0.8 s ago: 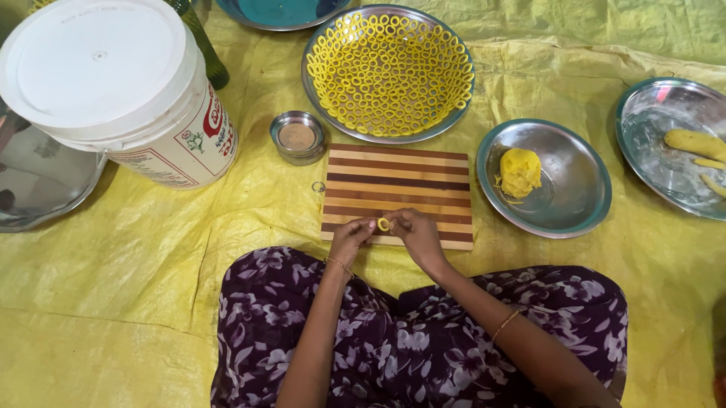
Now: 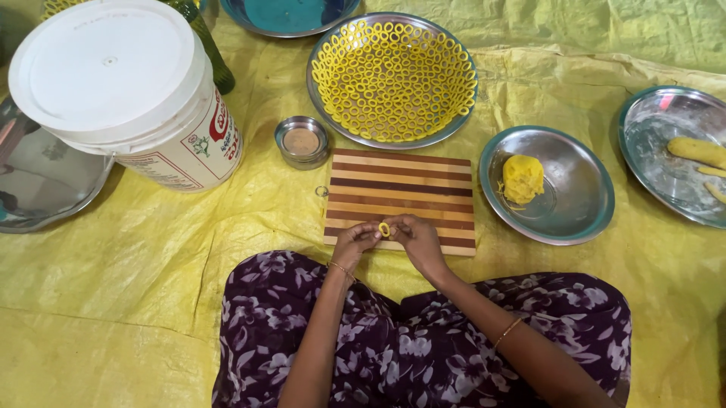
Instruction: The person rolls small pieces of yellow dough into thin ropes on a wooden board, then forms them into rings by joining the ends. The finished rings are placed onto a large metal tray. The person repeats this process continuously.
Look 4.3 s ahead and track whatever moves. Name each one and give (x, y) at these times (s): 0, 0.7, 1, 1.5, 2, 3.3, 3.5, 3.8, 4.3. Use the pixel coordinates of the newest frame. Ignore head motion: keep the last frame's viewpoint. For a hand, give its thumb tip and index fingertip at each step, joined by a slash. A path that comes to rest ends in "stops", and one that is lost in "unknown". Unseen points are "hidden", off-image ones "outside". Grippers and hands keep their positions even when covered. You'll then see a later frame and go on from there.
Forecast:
small yellow dough ring: (383, 229) (382, 229) (384, 230) (385, 231) (401, 154) hidden hidden hidden hidden
left hand: (380, 235)/(381, 226) (380, 233)/(382, 228) (381, 232)/(383, 226) (381, 234)/(382, 228) (365, 227)/(367, 220) (365, 216)/(368, 213) stops
right hand: (391, 232)/(387, 222) (390, 230)/(383, 222) (392, 230)/(385, 222) (391, 233)/(389, 226) (407, 154)/(407, 149) (385, 140)/(383, 138) (385, 138)/(381, 139) (389, 134)/(381, 134) (397, 136)/(392, 136)

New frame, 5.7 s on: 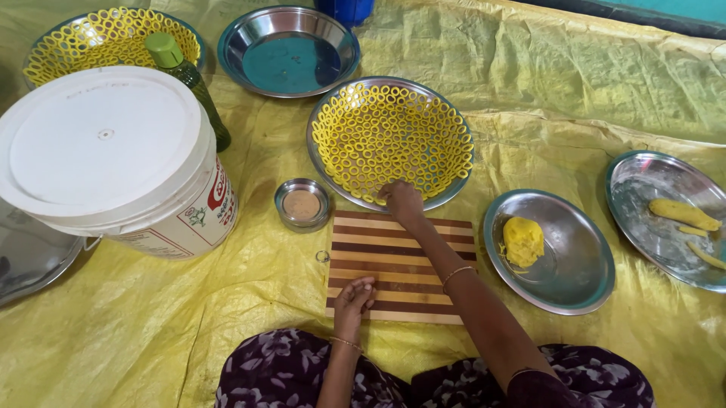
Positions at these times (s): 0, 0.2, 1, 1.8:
left hand: (370, 284)/(372, 279) (370, 285)/(373, 280) (476, 256)/(466, 241) (525, 226)/(527, 223)
right hand: (388, 195)/(381, 195) (399, 192)/(392, 192) (504, 263)/(514, 250) (582, 223)/(578, 237)

